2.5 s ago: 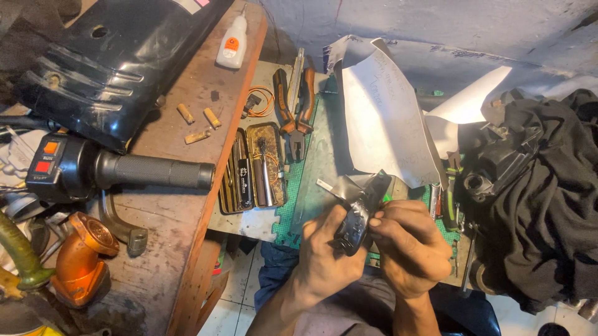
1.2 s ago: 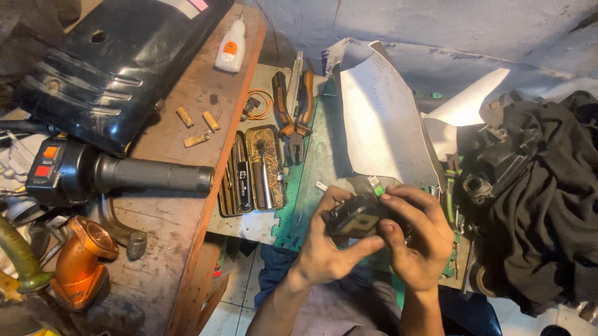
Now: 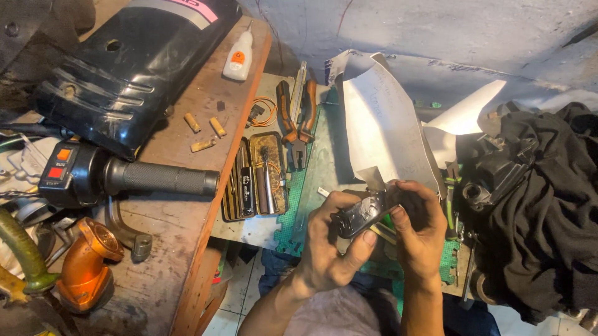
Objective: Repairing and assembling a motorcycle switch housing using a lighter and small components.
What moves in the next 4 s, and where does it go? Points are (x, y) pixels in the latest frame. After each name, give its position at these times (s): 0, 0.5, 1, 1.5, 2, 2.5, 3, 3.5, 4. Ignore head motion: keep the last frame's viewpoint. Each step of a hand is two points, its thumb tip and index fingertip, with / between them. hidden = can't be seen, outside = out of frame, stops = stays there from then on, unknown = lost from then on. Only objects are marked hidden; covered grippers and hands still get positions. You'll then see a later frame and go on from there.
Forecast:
black plastic housing marked PRO: (372, 211) (372, 209) (372, 204) (361, 202) (356, 196) (390, 199) (367, 215) (370, 207) (377, 217)
left hand: (370, 236)/(366, 209) (368, 233)/(362, 212) (343, 206)/(334, 175) (358, 220)/(352, 201) (347, 209)/(345, 191) (356, 221)/(360, 226) (361, 236)/(342, 194) (381, 228)/(361, 182) (386, 234)/(368, 195)
right hand: (393, 211)/(402, 187) (389, 216)/(398, 192) (396, 225)/(413, 203) (401, 223)/(416, 199) (377, 226)/(398, 196) (408, 218)/(448, 181) (399, 224)/(415, 170) (389, 216)/(385, 191) (415, 200)/(388, 199)

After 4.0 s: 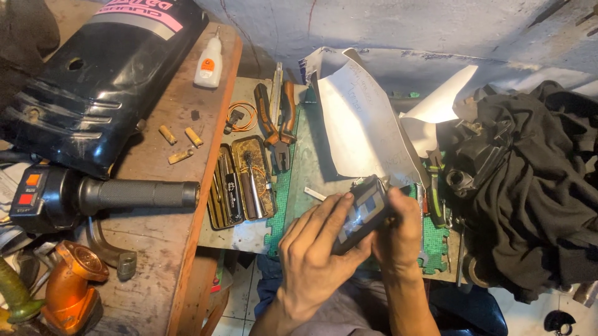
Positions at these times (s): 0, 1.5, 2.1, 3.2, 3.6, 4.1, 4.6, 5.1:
black plastic housing marked PRO: (360, 214) (359, 216) (357, 209) (311, 198) (314, 200) (333, 192) stops
green lighter: hidden hidden hidden (367, 199) (371, 203) (379, 220) (379, 218) (373, 208)
left hand: (369, 230)/(347, 193) (367, 235)/(360, 197) (368, 232)/(372, 192) (319, 203)/(309, 168) (327, 212)/(309, 166) (334, 212)/(327, 174) (333, 207)/(337, 181) (336, 211)/(330, 178)
right hand: (397, 193)/(371, 194) (385, 197)/(374, 194) (382, 193)/(374, 193) (358, 202)/(364, 183) (377, 201)/(369, 177) (386, 209)/(385, 199) (389, 207)/(385, 199) (375, 198)/(376, 190)

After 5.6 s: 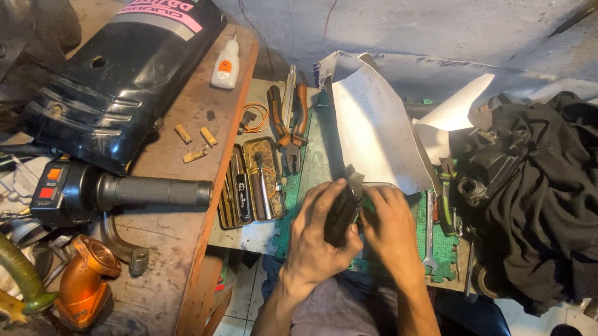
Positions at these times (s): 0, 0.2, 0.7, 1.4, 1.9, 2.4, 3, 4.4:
black plastic housing marked PRO: (343, 210) (346, 209) (361, 215) (363, 214) (365, 215) (366, 218) stops
left hand: (354, 225)/(338, 179) (354, 227)/(346, 183) (374, 235)/(359, 200) (375, 243)/(348, 218) (380, 241)/(353, 217) (376, 245)/(359, 210) (372, 243)/(363, 206) (381, 246)/(360, 216)
right hand: (363, 211)/(365, 186) (378, 200)/(374, 189) (377, 207)/(374, 207) (390, 215)/(380, 215) (383, 221)/(376, 205) (386, 219)/(368, 202) (379, 228)/(368, 203) (398, 214)/(386, 208)

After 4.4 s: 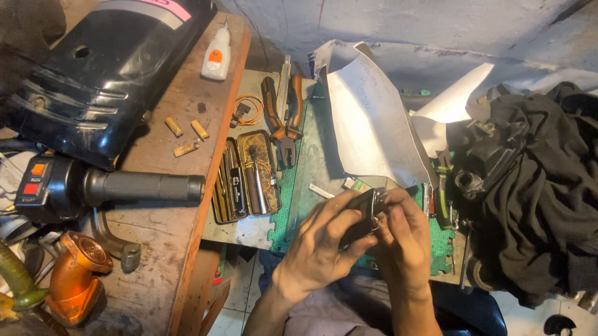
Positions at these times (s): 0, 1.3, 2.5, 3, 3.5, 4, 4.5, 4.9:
black plastic housing marked PRO: (360, 215) (304, 208) (298, 201) (326, 196) (340, 207) (341, 212) (338, 203) (313, 205)
yellow utility knife: (322, 192) (322, 192) (376, 200) (377, 204) (371, 208) (376, 211) (377, 213) (371, 201)
left hand: (377, 241)/(355, 210) (291, 204)/(295, 187) (283, 205)/(312, 189) (329, 201)/(326, 158) (332, 200)/(336, 161) (339, 206)/(342, 168) (326, 193)/(335, 166) (302, 198)/(324, 177)
right hand: (394, 208)/(382, 202) (438, 207)/(446, 209) (368, 207)/(376, 188) (367, 204)/(370, 185) (357, 210)/(361, 194) (359, 214)/(362, 197) (358, 215)/(361, 194) (365, 206)/(365, 181)

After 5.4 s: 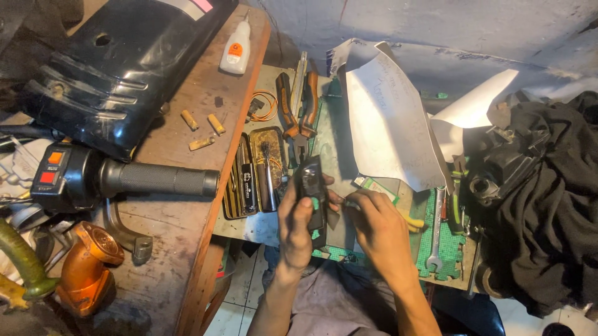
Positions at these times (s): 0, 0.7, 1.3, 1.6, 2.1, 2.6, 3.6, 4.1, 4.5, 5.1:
black plastic housing marked PRO: (313, 201) (340, 193) (322, 200) (322, 208) (324, 199) (335, 200) (343, 205) (344, 213) (348, 213) (342, 212)
green lighter: (377, 189) (377, 189) (377, 189) (375, 187) (386, 209) (378, 226) (379, 217) (380, 220) (384, 210) (378, 214)
yellow utility knife: (381, 213) (359, 206) stops
left hand: (306, 199)/(323, 174) (337, 203)/(320, 171) (305, 190)/(336, 183) (304, 185)/(330, 163) (311, 179)/(323, 159) (322, 188)/(327, 161) (319, 186)/(338, 171) (335, 210)/(335, 178) (337, 194)/(345, 176) (325, 182)/(343, 174)
right hand: (352, 213)/(351, 196) (357, 214)/(363, 199) (363, 212)/(366, 192) (369, 209)/(366, 175) (368, 200)/(380, 176) (373, 220)/(380, 208) (344, 219)/(350, 197) (360, 218)/(354, 212) (364, 207)/(359, 214) (351, 217)/(350, 205)

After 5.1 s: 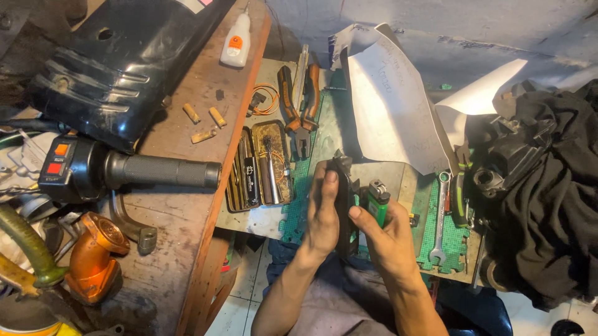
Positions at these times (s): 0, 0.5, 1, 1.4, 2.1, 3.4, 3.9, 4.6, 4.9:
black plastic housing marked PRO: (344, 205) (356, 210) (353, 210) (362, 199) (359, 196) (353, 186) (346, 188) (356, 190) (360, 195)
green lighter: (377, 204) (396, 203) (393, 214) (392, 205) (381, 213) (386, 216) (393, 205) (380, 210) (388, 210)
left hand: (327, 175)/(345, 168) (345, 187)/(358, 174) (342, 174)/(366, 174) (348, 186)/(368, 168) (356, 192)/(364, 167) (360, 206)/(344, 163) (351, 209)/(342, 163) (360, 196)/(358, 165) (344, 192)/(364, 166)
right hand: (354, 210)/(352, 198) (385, 194)/(375, 204) (370, 210)/(366, 209) (370, 204)/(371, 204) (364, 217)/(364, 208) (415, 196)/(391, 196) (374, 201)/(377, 181) (362, 209)/(367, 195) (367, 206)/(371, 196)

